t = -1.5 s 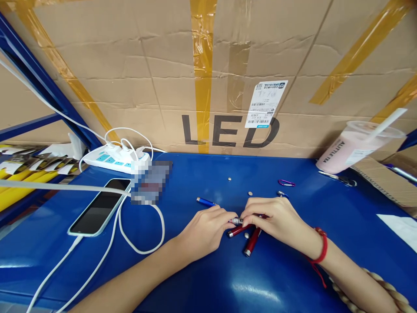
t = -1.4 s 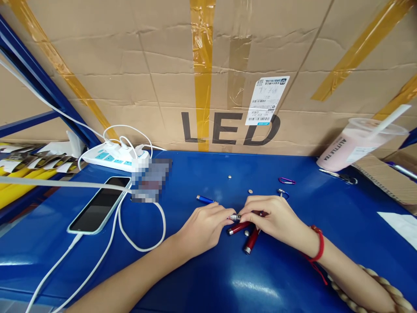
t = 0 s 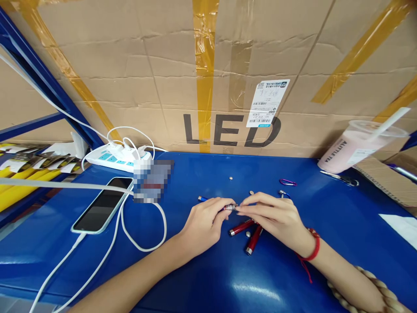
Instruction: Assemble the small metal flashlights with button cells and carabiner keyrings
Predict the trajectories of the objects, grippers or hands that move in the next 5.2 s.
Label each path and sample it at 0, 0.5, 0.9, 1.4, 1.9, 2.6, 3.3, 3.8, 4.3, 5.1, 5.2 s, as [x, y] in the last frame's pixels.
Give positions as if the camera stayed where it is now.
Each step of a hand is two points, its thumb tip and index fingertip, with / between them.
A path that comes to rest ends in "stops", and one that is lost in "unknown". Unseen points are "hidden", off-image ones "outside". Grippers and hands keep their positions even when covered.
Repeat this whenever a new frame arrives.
purple metal flashlight: [228, 208] [233, 216] [231, 217] [233, 220] [234, 219] [235, 223] [233, 219] [227, 208] [228, 207] [235, 218] [235, 217]
left hand: [227, 207]/[236, 208] [231, 215]/[239, 220] [230, 216]/[235, 222] [230, 217]/[232, 225] [233, 218]/[236, 223] [230, 221]/[231, 229] [232, 217]/[237, 220] [228, 208]/[236, 209] [228, 209]/[236, 211] [232, 219]/[238, 221] [232, 220]/[238, 221]
right hand: [247, 209]/[237, 212] [248, 211]/[241, 216] [246, 209]/[241, 217] [238, 217]/[241, 221] [237, 218]/[242, 220] [240, 218]/[244, 233] [234, 217]/[250, 237] [239, 208]/[244, 216] [243, 209]/[239, 207] [237, 217]/[243, 220] [237, 217]/[242, 220]

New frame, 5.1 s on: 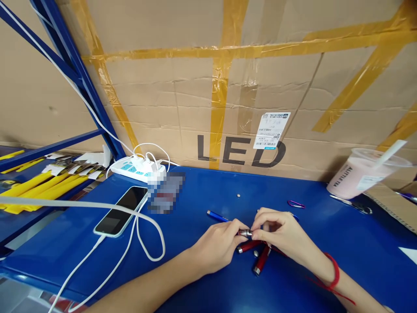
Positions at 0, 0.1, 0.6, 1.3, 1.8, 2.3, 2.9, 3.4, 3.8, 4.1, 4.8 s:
purple metal flashlight: [244, 233] [244, 232] [241, 230] [236, 229] [234, 226] [236, 223] [238, 226] [237, 227] [237, 232] [238, 233] [239, 228]
left hand: [241, 234]/[247, 236] [241, 235]/[246, 237] [242, 233]/[245, 232] [240, 229]/[244, 229] [241, 227]/[245, 225] [242, 225]/[247, 225] [242, 227]/[248, 228] [243, 226]/[248, 230] [243, 232]/[242, 240] [239, 230]/[241, 241] [238, 227]/[246, 230]
right hand: [246, 231]/[252, 236] [246, 230]/[250, 235] [245, 229]/[247, 231] [244, 224]/[241, 226] [247, 226]/[245, 227] [248, 226]/[245, 225] [247, 227]/[251, 230] [246, 226]/[251, 228] [249, 229]/[249, 242] [245, 230]/[250, 248] [245, 226]/[252, 242]

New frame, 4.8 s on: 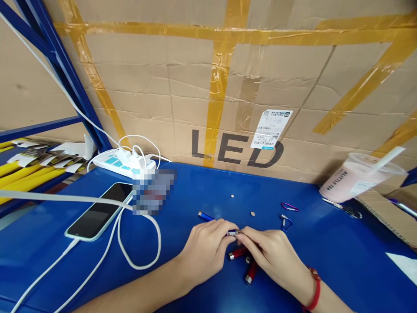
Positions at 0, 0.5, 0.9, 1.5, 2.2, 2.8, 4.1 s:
purple metal flashlight: [231, 233] [227, 223] [232, 232] [232, 241] [233, 236] [234, 246] [237, 239]
left hand: [230, 232]/[239, 236] [226, 225]/[234, 225] [230, 232]/[236, 236] [232, 240]/[233, 248] [233, 235]/[243, 234] [238, 246]/[236, 253] [238, 240]/[241, 241]
right hand: [238, 232]/[244, 249] [239, 232]/[234, 221] [238, 236]/[236, 230] [237, 240]/[238, 244] [237, 236]/[241, 242] [242, 247]/[242, 249] [242, 240]/[247, 247]

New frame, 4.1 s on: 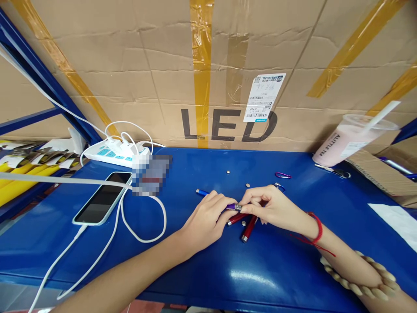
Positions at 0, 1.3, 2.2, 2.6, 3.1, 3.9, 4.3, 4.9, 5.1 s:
purple metal flashlight: [233, 207] [232, 207] [228, 200] [228, 198] [229, 208] [230, 209] [230, 205] [222, 198] [220, 200]
left hand: [233, 208]/[237, 209] [230, 207]/[241, 201] [227, 202]/[236, 199] [225, 200]/[233, 197] [228, 209]/[233, 211] [229, 208]/[238, 207] [228, 206]/[234, 207] [225, 199]/[229, 194] [225, 198]/[228, 194]
right hand: [237, 207]/[242, 213] [232, 205]/[246, 221] [233, 199]/[239, 212] [243, 198]/[235, 196] [238, 202]/[235, 207] [233, 209]/[238, 214] [233, 206]/[236, 209] [232, 202]/[233, 197] [230, 202]/[230, 197]

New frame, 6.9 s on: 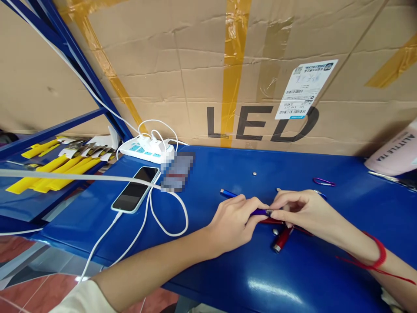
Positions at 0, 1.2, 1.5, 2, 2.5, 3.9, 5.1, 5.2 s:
purple metal flashlight: [260, 212] [259, 199] [263, 191] [261, 196] [260, 197] [262, 205] [266, 211] [268, 211]
left hand: [263, 214]/[267, 212] [262, 216]/[258, 188] [285, 276]/[285, 235] [141, 223]/[125, 199] [195, 301]/[198, 272] [261, 209]/[255, 208] [267, 216]/[271, 211] [268, 217]/[272, 213]
right hand: [266, 216]/[271, 217] [267, 198]/[257, 193] [276, 193]/[266, 187] [275, 198]/[265, 191] [275, 200]/[263, 193] [272, 211]/[262, 203] [272, 208]/[273, 208] [273, 208]/[279, 211]

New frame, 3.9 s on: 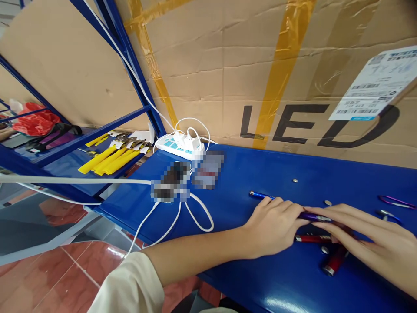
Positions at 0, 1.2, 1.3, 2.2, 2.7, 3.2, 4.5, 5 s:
purple metal flashlight: [311, 217] [319, 224] [321, 225] [324, 233] [319, 230] [319, 230] [313, 231] [315, 229]
left hand: [309, 221]/[298, 218] [320, 231]/[323, 226] [322, 232]/[326, 228] [329, 240]/[327, 234] [324, 234]/[324, 229] [323, 234]/[325, 232] [312, 231]/[316, 236] [308, 228]/[320, 228]
right hand: [329, 226]/[313, 215] [330, 223]/[329, 223] [331, 223]/[338, 227] [333, 223]/[338, 228] [331, 221]/[335, 230] [332, 229]/[340, 236] [323, 229]/[328, 242] [319, 231]/[339, 247]

